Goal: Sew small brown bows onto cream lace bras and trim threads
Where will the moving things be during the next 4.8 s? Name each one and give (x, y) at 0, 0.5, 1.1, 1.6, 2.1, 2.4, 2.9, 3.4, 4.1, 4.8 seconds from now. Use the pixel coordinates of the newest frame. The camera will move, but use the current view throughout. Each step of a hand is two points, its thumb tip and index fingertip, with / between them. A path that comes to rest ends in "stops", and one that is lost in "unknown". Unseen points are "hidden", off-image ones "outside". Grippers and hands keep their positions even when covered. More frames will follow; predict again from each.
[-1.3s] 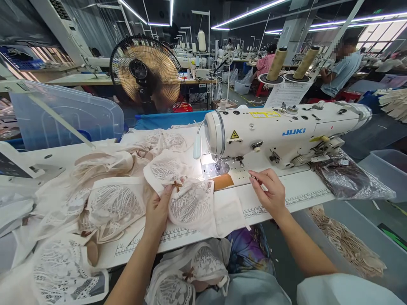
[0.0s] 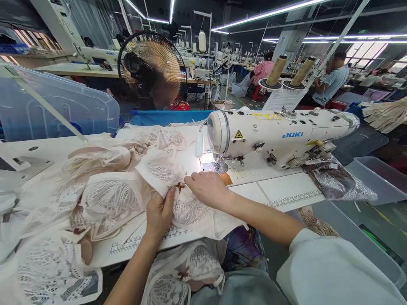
cream lace bra with brown bow: (180, 189) outside outside outside stops
cream lace bra with brown bow: (83, 235) (83, 235) (83, 235) (80, 239) (101, 257) (119, 273) (120, 276) outside outside outside
small red thread snips: hidden hidden (213, 259) (119, 191) (182, 199) (134, 237) hidden hidden (99, 296) hidden
left hand: (174, 189)/(176, 190) outside (144, 284)/(151, 278) (90, 233)/(73, 240) unknown
right hand: (194, 184)/(191, 183) outside (221, 257)/(209, 259) (115, 199)/(119, 192) (171, 211)/(171, 202) (122, 242)/(139, 244) (114, 253)/(131, 253) outside/(50, 290) outside (220, 296)/(218, 288)

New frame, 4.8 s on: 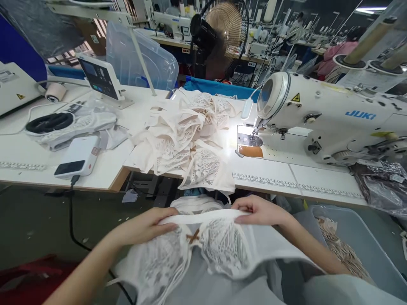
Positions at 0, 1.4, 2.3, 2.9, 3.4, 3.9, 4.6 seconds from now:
cream lace bra with brown bow: (194, 237) (198, 219) stops
cream lace bra with brown bow: (191, 161) (181, 148) (182, 153) (192, 177) (177, 169) (178, 174) (179, 177)
small red thread snips: hidden hidden hidden (206, 134) (199, 164) (196, 169) (194, 173)
left hand: (183, 220)/(183, 222) (197, 137)/(187, 143) (196, 136)/(184, 143) (198, 177)/(194, 183) (183, 168)/(181, 164) (180, 170)/(181, 167) (181, 175)/(181, 172)
right hand: (233, 218)/(231, 216) (198, 129)/(204, 138) (199, 149)/(205, 146) (204, 137)/(202, 135) (190, 166)/(190, 163) (186, 172)/(188, 171) (184, 175)/(186, 175)

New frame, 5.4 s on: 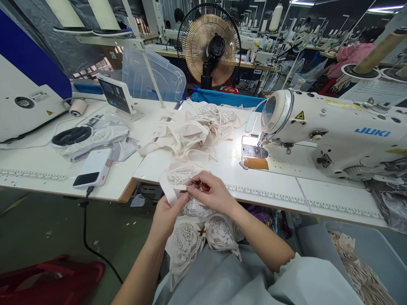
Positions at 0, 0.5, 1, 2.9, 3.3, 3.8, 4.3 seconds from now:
cream lace bra with brown bow: (186, 193) (189, 196) (186, 198) (199, 276) (205, 234) (212, 224) (212, 224)
small red thread snips: (200, 186) (199, 181) (203, 185) (251, 236) hidden hidden hidden
left hand: (189, 193)/(190, 187) (191, 196)/(192, 189) (184, 196)/(188, 190) (184, 265)/(178, 264) (193, 221)/(195, 214) (215, 131)/(212, 128) (195, 128)/(190, 127)
right hand: (188, 189)/(188, 186) (188, 190)/(195, 191) (192, 189)/(192, 187) (241, 252)/(245, 243) (237, 218)/(230, 216) (224, 168)/(216, 165) unknown

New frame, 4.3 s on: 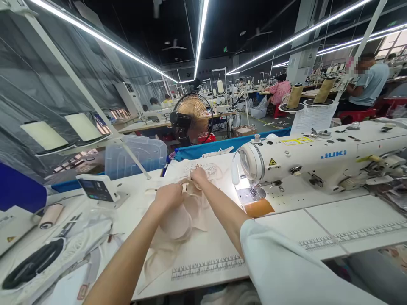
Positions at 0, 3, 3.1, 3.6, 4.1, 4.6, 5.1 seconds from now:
small red thread snips: hidden hidden hidden (218, 279) outside outside outside
left hand: (185, 195)/(180, 195) outside outside outside outside outside outside

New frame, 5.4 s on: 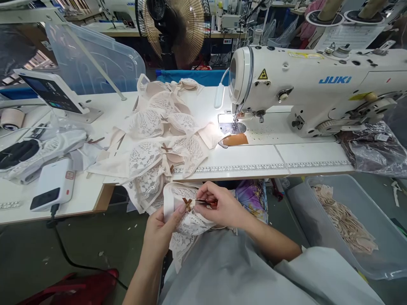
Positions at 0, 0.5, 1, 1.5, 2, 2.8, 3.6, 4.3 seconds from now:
cream lace bra with brown bow: (188, 205) (189, 208) (187, 209) (182, 232) (188, 254) (194, 219) stops
cream lace bra with brown bow: (156, 188) (156, 188) (156, 188) (156, 188) (156, 188) (168, 168) (154, 171) (146, 172)
small red thread snips: (207, 203) (205, 204) (206, 201) (194, 196) (246, 212) (188, 164) (163, 149) hidden
left hand: (185, 205)/(186, 202) (180, 205)/(186, 205) (179, 205)/(185, 205) (179, 226)/(176, 236) (176, 244)/(174, 243) (164, 160)/(160, 156) (154, 162)/(152, 160) (144, 163)/(146, 170)
right hand: (195, 209)/(197, 200) (189, 217)/(198, 208) (193, 206)/(199, 207) (182, 202)/(173, 203) (228, 224)/(230, 221) (185, 169)/(174, 166) (167, 152)/(163, 150) (143, 157)/(154, 164)

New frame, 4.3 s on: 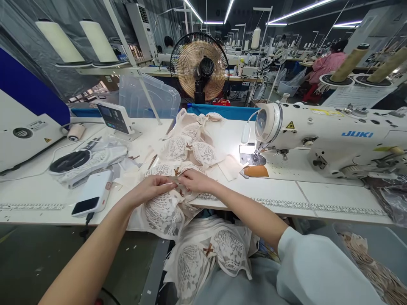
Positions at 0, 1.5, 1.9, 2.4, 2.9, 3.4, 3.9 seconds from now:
cream lace bra with brown bow: (180, 195) (182, 240) (181, 240) (168, 233) (169, 230) (172, 228) (178, 228)
small red thread snips: hidden (187, 201) (189, 184) (187, 220) (187, 223) (189, 217) (191, 217)
left hand: (179, 186)/(176, 191) (179, 241)/(176, 240) (181, 242)/(175, 245) (169, 235)/(168, 228) (172, 229)/(169, 224) (175, 228)/(174, 223) (180, 227)/(179, 225)
right hand: (176, 179)/(184, 187) (184, 216)/(189, 215) (187, 187)/(187, 193) (175, 233)/(179, 226) (177, 234)/(182, 226) (178, 227)/(177, 219) (181, 223)/(184, 223)

